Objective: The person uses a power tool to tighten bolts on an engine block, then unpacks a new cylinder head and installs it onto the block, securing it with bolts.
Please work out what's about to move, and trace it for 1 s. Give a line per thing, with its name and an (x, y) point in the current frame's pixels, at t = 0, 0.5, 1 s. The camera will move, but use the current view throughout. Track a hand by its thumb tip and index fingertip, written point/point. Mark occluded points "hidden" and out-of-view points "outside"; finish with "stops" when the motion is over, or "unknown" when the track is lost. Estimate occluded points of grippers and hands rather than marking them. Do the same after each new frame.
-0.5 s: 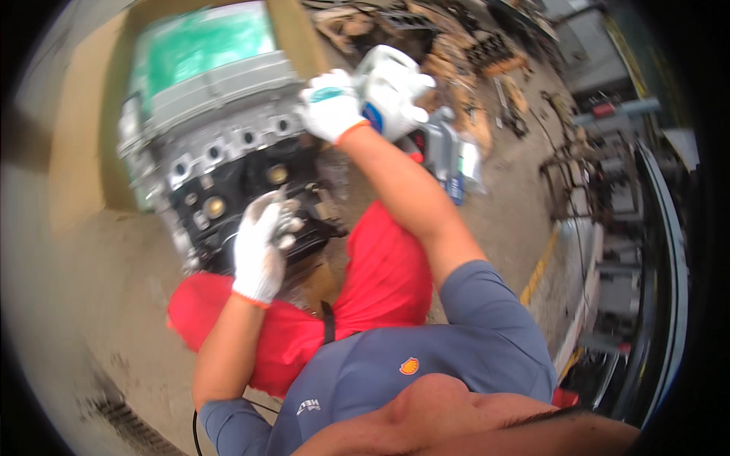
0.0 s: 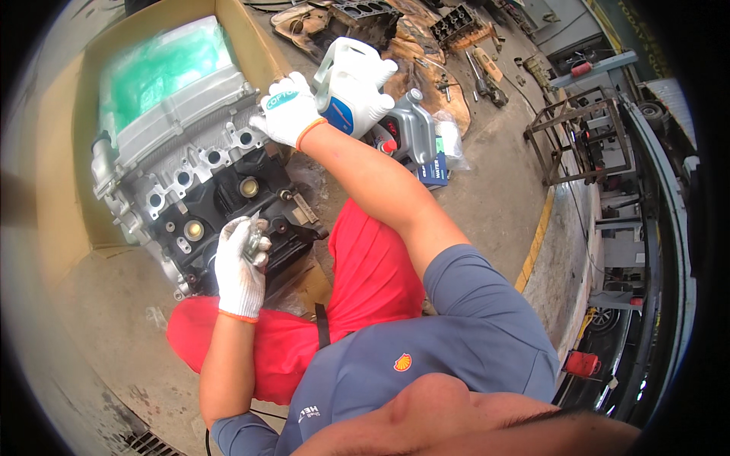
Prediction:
left hand: (241, 221)/(244, 218) (235, 218)/(249, 215) (221, 223)/(238, 219)
right hand: (255, 118)/(272, 111) (263, 117)/(271, 117) (245, 232)/(234, 219)

